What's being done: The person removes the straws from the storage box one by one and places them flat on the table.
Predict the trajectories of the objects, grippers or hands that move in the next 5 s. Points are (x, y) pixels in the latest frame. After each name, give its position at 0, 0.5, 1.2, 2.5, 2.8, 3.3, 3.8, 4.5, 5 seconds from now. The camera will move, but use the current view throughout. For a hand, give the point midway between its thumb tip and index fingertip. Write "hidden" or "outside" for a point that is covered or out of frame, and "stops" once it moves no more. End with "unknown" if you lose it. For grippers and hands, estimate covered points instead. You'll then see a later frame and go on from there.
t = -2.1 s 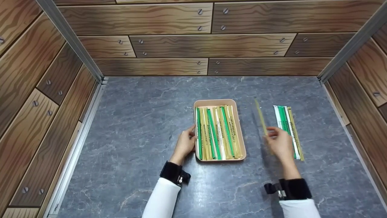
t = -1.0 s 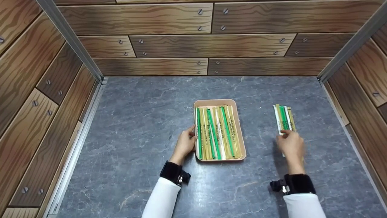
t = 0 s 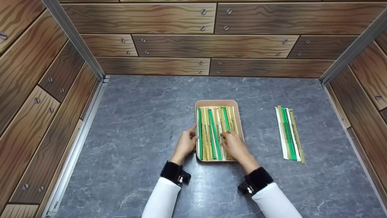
gold paper-wrapped straw: hidden (220, 131) (221, 131) (278, 131) stops
right hand: (226, 140) (223, 140) (225, 137) (281, 135) (281, 135) (272, 133) (236, 137) (232, 140) (233, 142)

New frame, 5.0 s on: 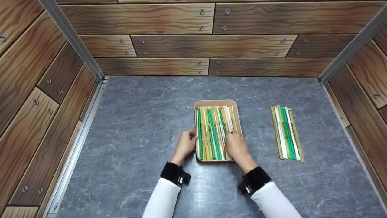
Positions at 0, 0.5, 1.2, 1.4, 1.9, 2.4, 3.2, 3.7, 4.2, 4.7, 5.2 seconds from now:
green paper-wrapped straw: (225, 131) (230, 132) (261, 129) (274, 130) (289, 132) (284, 131) stops
left hand: (202, 132) (202, 132) (202, 132) (202, 132) (202, 132) (202, 132) (202, 132) (202, 131) (215, 132) (214, 141) (215, 137)
right hand: (233, 142) (235, 138) (266, 136) (279, 136) (294, 138) (288, 136) (251, 130) (245, 127) stops

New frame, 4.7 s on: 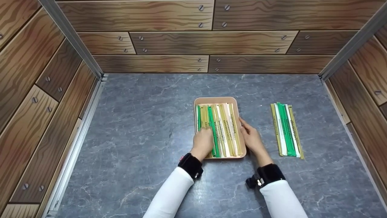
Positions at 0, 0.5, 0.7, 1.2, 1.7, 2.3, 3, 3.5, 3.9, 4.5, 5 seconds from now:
gold paper-wrapped straw: (207, 127) (212, 129) (211, 126) (181, 128) (148, 133) (142, 133) stops
gold paper-wrapped straw: hidden hidden hidden (211, 131) (211, 131) (211, 131) (211, 131) (211, 131) (211, 127) (210, 127) (190, 123)
left hand: (214, 138) (215, 135) (214, 131) (186, 132) (155, 138) (149, 139) (181, 134) (214, 129) (218, 132) (214, 133) (194, 127)

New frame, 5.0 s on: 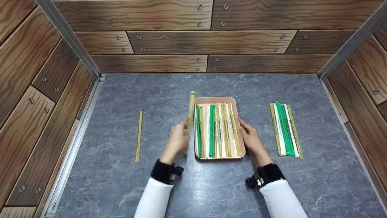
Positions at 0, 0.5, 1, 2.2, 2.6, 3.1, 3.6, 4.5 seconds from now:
gold paper-wrapped straw: (189, 123) (150, 128) (131, 132) (136, 134) stops
green paper-wrapped straw: (199, 131) (199, 131) (199, 131) (199, 131) (199, 131) (199, 131) (204, 123) (208, 125)
left hand: (193, 127) (154, 133) (137, 137) (142, 138) (178, 132) (213, 134) (216, 137) (214, 138)

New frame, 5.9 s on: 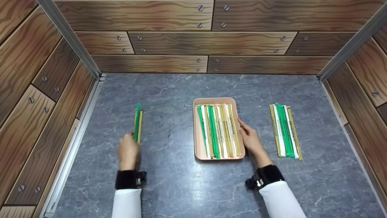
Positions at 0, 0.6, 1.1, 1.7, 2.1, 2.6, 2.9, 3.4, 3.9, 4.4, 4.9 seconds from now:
white paper-wrapped straw: (206, 131) (206, 131) (206, 131) (206, 131) (206, 131) (206, 127) (205, 127) (207, 126) (185, 122) (147, 130) (128, 132)
left hand: (141, 139) (136, 139) (145, 135) (198, 131) (213, 143) (214, 144) (213, 143) (212, 139) (188, 134) (153, 139) (136, 140)

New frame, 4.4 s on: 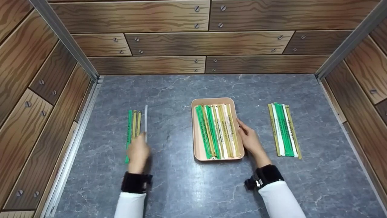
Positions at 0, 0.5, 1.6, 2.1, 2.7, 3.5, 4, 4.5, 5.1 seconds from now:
white paper-wrapped straw: (146, 131) (126, 134) stops
left hand: (152, 140) (134, 141) (153, 131) (198, 135) (215, 145) (214, 143) (212, 144) (211, 141) (206, 134)

